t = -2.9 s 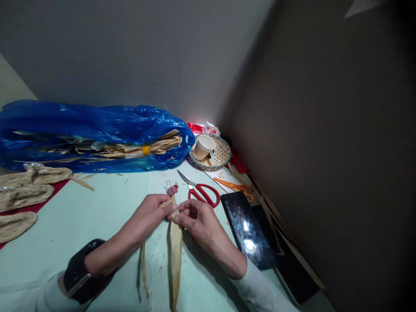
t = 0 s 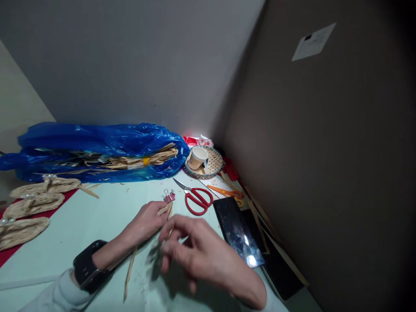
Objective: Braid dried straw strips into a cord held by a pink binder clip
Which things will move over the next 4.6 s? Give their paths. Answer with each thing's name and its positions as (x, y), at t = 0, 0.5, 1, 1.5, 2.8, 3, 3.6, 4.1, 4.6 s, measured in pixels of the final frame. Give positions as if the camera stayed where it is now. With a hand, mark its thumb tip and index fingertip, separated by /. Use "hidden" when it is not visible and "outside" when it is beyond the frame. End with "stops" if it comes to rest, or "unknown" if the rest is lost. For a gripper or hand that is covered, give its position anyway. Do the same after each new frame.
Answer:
dried straw strips braid: (168, 217) (165, 219) (160, 223) (161, 223) (172, 229) (175, 232) (171, 230) (170, 230) (169, 225)
left hand: (174, 215)/(168, 221) (177, 208)/(170, 225) (177, 210)/(164, 222) (173, 207)/(169, 217) (183, 220)/(181, 220) (185, 216)/(182, 219) (178, 216)/(173, 217) (179, 225)/(171, 229) (178, 219)/(171, 221)
right hand: (165, 246)/(161, 248) (136, 305)/(135, 294) (171, 220)/(166, 213) (170, 215)/(169, 213) (176, 202)/(172, 201) (178, 200)/(174, 201) (167, 199)/(166, 200) (169, 207)/(168, 202) (173, 196)/(166, 194)

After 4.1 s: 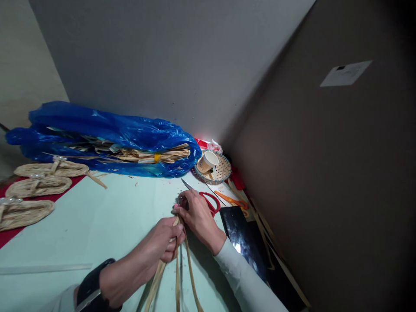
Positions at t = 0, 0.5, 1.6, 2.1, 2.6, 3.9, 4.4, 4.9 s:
dried straw strips braid: (178, 232) (178, 227) (175, 228) (171, 226) (172, 220) (178, 220) (183, 216) (182, 216)
pink binder clip: (177, 206) (180, 199) (183, 199) stops
left hand: (191, 228)/(181, 231) (190, 222)/(181, 223) (184, 222)/(179, 221) (183, 225)/(174, 225) (173, 216)/(166, 229) (185, 214)/(181, 210) (179, 210)/(173, 211) (187, 203)/(176, 213)
right hand: (177, 208)/(177, 202) (183, 197)/(177, 194) (183, 216)/(179, 218) (186, 210)/(183, 212) (181, 207)/(178, 218) (184, 214)/(180, 217) (183, 213)/(182, 217) (185, 213)/(182, 220)

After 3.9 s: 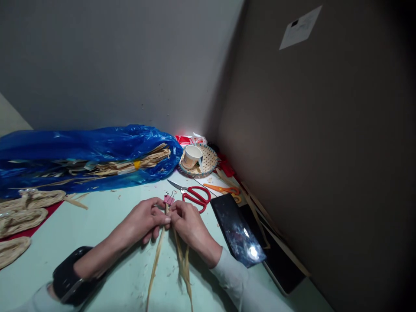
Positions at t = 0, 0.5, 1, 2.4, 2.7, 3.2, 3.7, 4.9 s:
dried straw strips braid: (166, 223) (171, 218) (170, 218) (169, 213) (168, 214) (162, 217) (161, 223) (172, 223)
left hand: (171, 216)/(169, 212) (164, 213)/(158, 216) (173, 204)/(163, 216) (171, 206)/(170, 211) (171, 206)/(168, 206) (168, 208)/(168, 207) (171, 207)/(170, 208) (169, 244)/(179, 245)
right hand: (173, 215)/(168, 219) (172, 214)/(171, 219) (173, 214)/(170, 222) (179, 208)/(175, 211) (179, 209)/(177, 214) (165, 240)/(159, 233) (171, 209)/(169, 214) (172, 212)/(165, 218)

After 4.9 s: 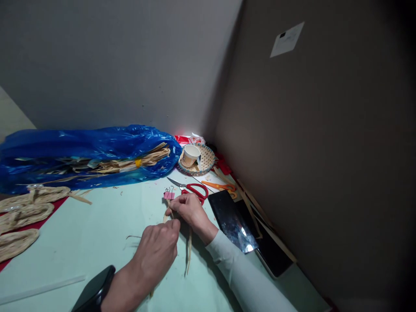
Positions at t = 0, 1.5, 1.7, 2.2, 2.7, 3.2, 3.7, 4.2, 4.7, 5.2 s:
dried straw strips braid: (172, 217) (162, 216) (161, 216) (162, 219) (168, 222) (171, 218) (170, 219) (168, 216) (170, 217) (166, 219)
left hand: (169, 236)/(178, 237) (170, 203)/(165, 212) (170, 208)/(162, 217) (171, 205)/(163, 217) (169, 210)/(158, 224) (179, 228)/(178, 238) (174, 210)/(168, 213) (178, 207)/(170, 215) (175, 207)/(164, 221) (176, 210)/(168, 221)
right hand: (172, 207)/(165, 212) (174, 222)/(167, 218) (169, 228)/(161, 222) (170, 206)/(166, 215) (170, 209)/(166, 217) (171, 210)/(165, 216) (171, 208)/(166, 217) (182, 215)/(176, 225) (178, 231)/(170, 235) (168, 219)/(168, 221)

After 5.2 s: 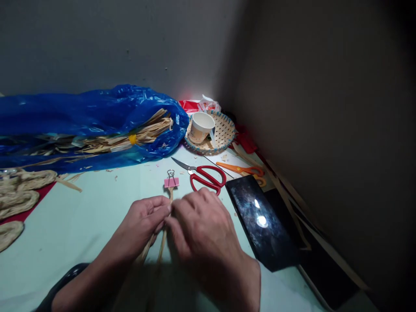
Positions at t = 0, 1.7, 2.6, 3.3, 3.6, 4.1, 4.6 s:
dried straw strips braid: (168, 217) (172, 212) (178, 214) (172, 211) (174, 212) (173, 207) (158, 224)
pink binder clip: (171, 182) (171, 183) (170, 184) (170, 185) (171, 186) (170, 185) (168, 191)
left hand: (180, 205)/(171, 218) (170, 209)/(167, 216) (176, 198)/(175, 210) (177, 195)/(176, 189) (179, 197)/(177, 190) (179, 195)/(177, 186) unknown
right hand: (170, 219)/(170, 218) (178, 203)/(173, 208) (178, 203)/(175, 214) (165, 208)/(174, 215) (170, 207)/(176, 199) (168, 214)/(175, 207) (170, 227)/(166, 218)

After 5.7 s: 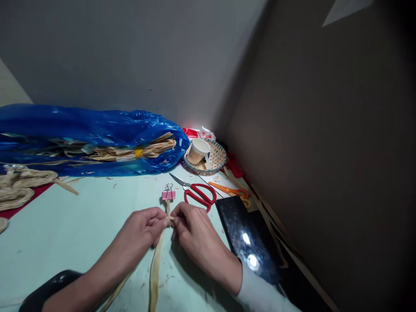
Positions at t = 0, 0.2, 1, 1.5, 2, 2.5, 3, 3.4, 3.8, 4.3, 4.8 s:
dried straw strips braid: (166, 227) (165, 228) (171, 226) (170, 230) (169, 230) (168, 226) (169, 226) (164, 226) (164, 224) (153, 225) (150, 234)
left hand: (178, 221)/(168, 230) (175, 221)/(167, 229) (182, 250)/(178, 253) (163, 212)/(163, 213) (166, 216)/(164, 220) (173, 207)/(170, 214) (173, 216)/(162, 229) (170, 219)/(156, 230) (171, 217)/(158, 229) (161, 218)/(149, 227) (164, 218)/(148, 230)
right hand: (178, 219)/(170, 224) (172, 216)/(169, 224) (172, 222)/(171, 227) (171, 218)/(169, 226) (171, 218)/(169, 229) (166, 215)/(171, 224) (173, 223)/(170, 235) (172, 235)/(170, 247) (174, 258)/(163, 251) (161, 237)/(162, 214) (132, 303)/(134, 239)

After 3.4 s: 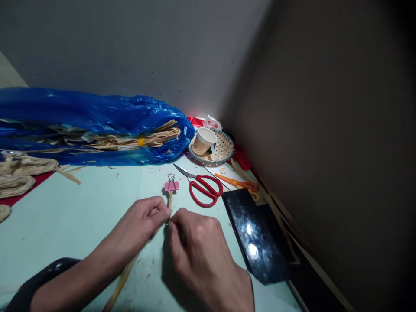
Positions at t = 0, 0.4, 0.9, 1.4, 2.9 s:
dried straw strips braid: (168, 218) (168, 216) (157, 216) (154, 226) (156, 226)
left hand: (174, 211)/(160, 222) (176, 209)/(162, 221) (165, 210)/(152, 219) (168, 210)/(152, 222) (171, 215)/(151, 224)
right hand: (177, 228)/(175, 239) (179, 250)/(167, 242) (165, 230)/(166, 206) (136, 296)/(137, 231) (160, 261)/(168, 213)

